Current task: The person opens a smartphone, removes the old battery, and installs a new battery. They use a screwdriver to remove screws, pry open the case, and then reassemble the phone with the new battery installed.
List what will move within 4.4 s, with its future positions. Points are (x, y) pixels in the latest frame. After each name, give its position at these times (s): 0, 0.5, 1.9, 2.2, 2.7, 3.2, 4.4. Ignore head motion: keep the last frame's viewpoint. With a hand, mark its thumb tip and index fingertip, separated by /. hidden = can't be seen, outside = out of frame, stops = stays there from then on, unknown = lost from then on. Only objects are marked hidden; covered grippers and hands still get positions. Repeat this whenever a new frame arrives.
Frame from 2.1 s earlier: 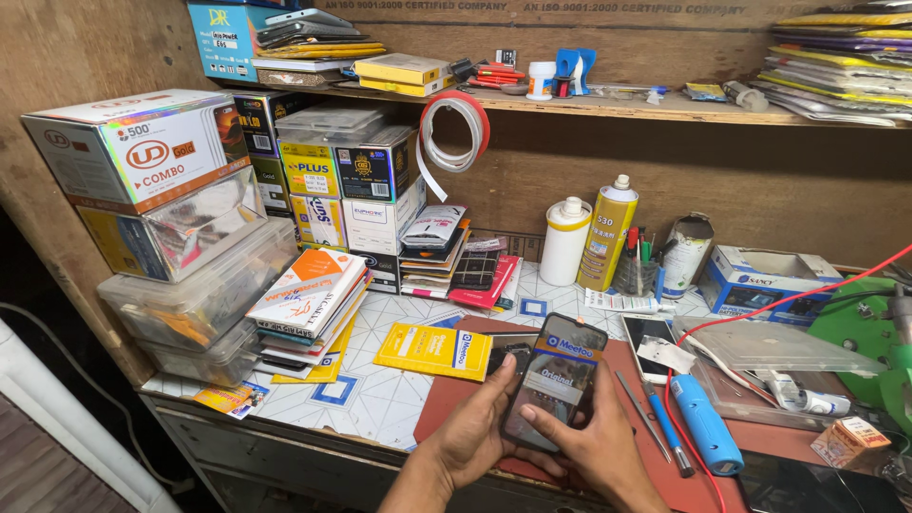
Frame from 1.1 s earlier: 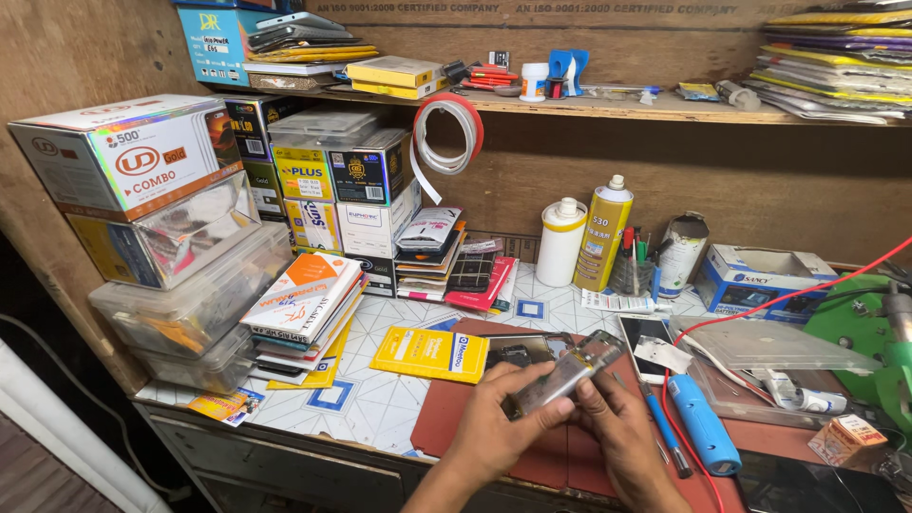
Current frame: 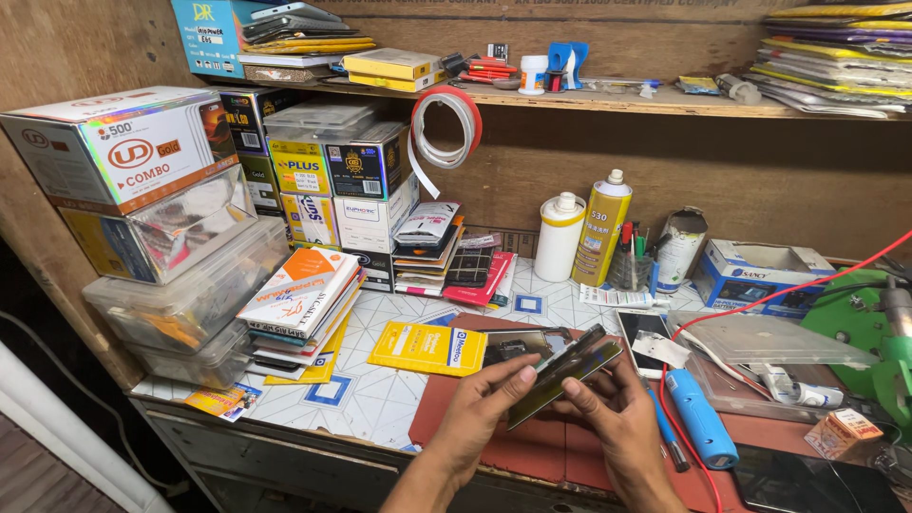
black replacement screen with printed film: (566, 383) (589, 379) (602, 374) (602, 374) (602, 373) (594, 376) (603, 381)
opened grey smartphone body: (561, 359) (532, 359) (528, 363) (527, 364) (526, 364) (531, 365) (558, 386)
left hand: (528, 374)/(542, 363) (503, 351)/(537, 370) (491, 403)/(532, 372) (498, 402)/(530, 377) (497, 407)/(531, 367) (496, 367)/(543, 374) (538, 455)/(524, 395)
right hand: (571, 383)/(581, 350) (605, 375)/(605, 347) (619, 372)/(617, 344) (620, 373)/(618, 344) (621, 372)/(618, 344) (611, 372)/(608, 346) (621, 367)/(603, 355)

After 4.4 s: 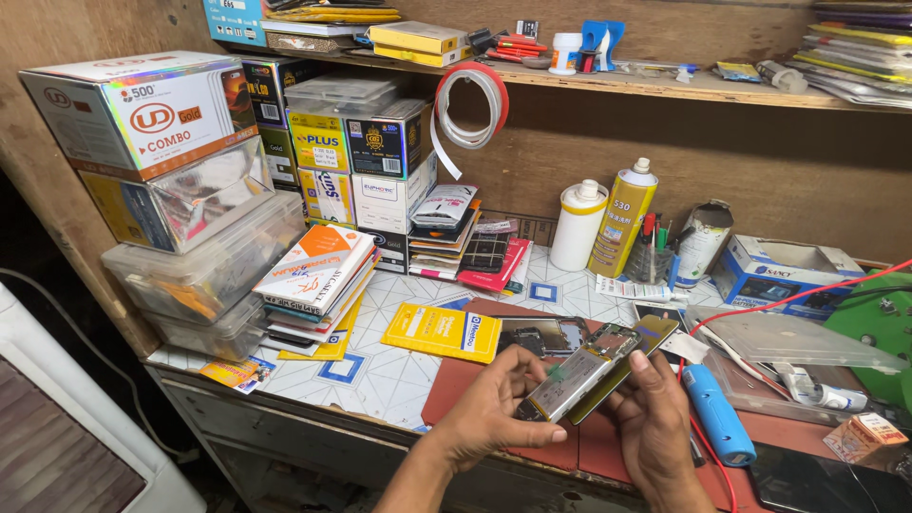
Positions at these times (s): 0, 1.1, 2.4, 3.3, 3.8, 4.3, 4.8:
black replacement screen with printed film: (621, 370) (621, 363) (591, 369) (595, 365) (587, 361) (567, 359) (566, 357)
opened grey smartphone body: (579, 373) (564, 358) (585, 364) (589, 362) hidden hidden hidden
left hand: (556, 441)/(542, 380) (525, 367)/(529, 375) (548, 391)/(545, 373) (559, 415)/(561, 380) (559, 404)/(570, 373) (524, 397)/(553, 359) (535, 403)/(538, 336)
right hand: (642, 357)/(622, 345) (651, 352)/(626, 344) (602, 355)/(623, 333) (602, 359)/(626, 326) (606, 352)/(626, 334) (621, 357)/(617, 338) (618, 356)/(614, 339)

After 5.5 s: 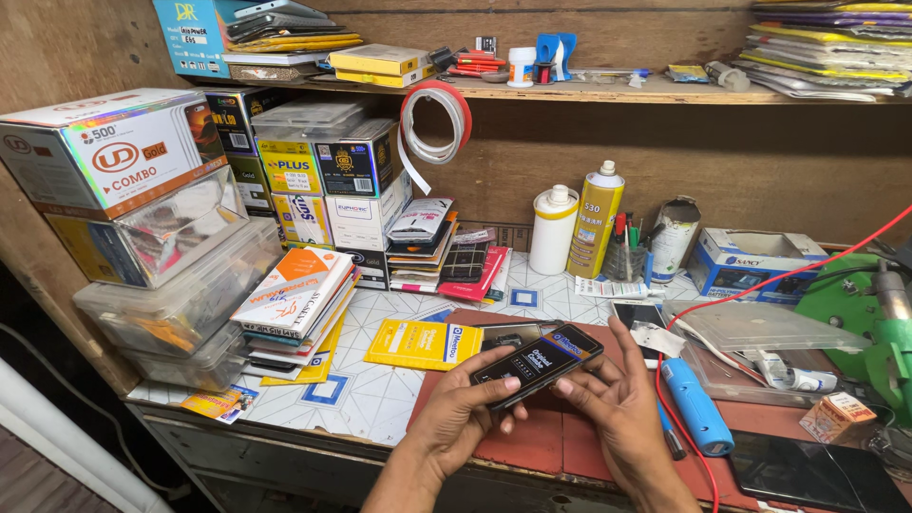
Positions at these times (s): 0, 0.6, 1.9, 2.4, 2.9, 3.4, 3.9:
left hand: (512, 383)/(515, 352) (513, 386)/(512, 347) (516, 389)/(514, 345) (524, 399)/(516, 351) (492, 358)/(523, 356) (499, 364)/(524, 361) (520, 401)/(519, 361)
right hand: (567, 386)/(608, 323) (565, 382)/(549, 379) (566, 381)/(549, 378) (560, 384)/(552, 361) (567, 367)/(555, 367) (564, 373)/(553, 369) (553, 386)/(550, 364)

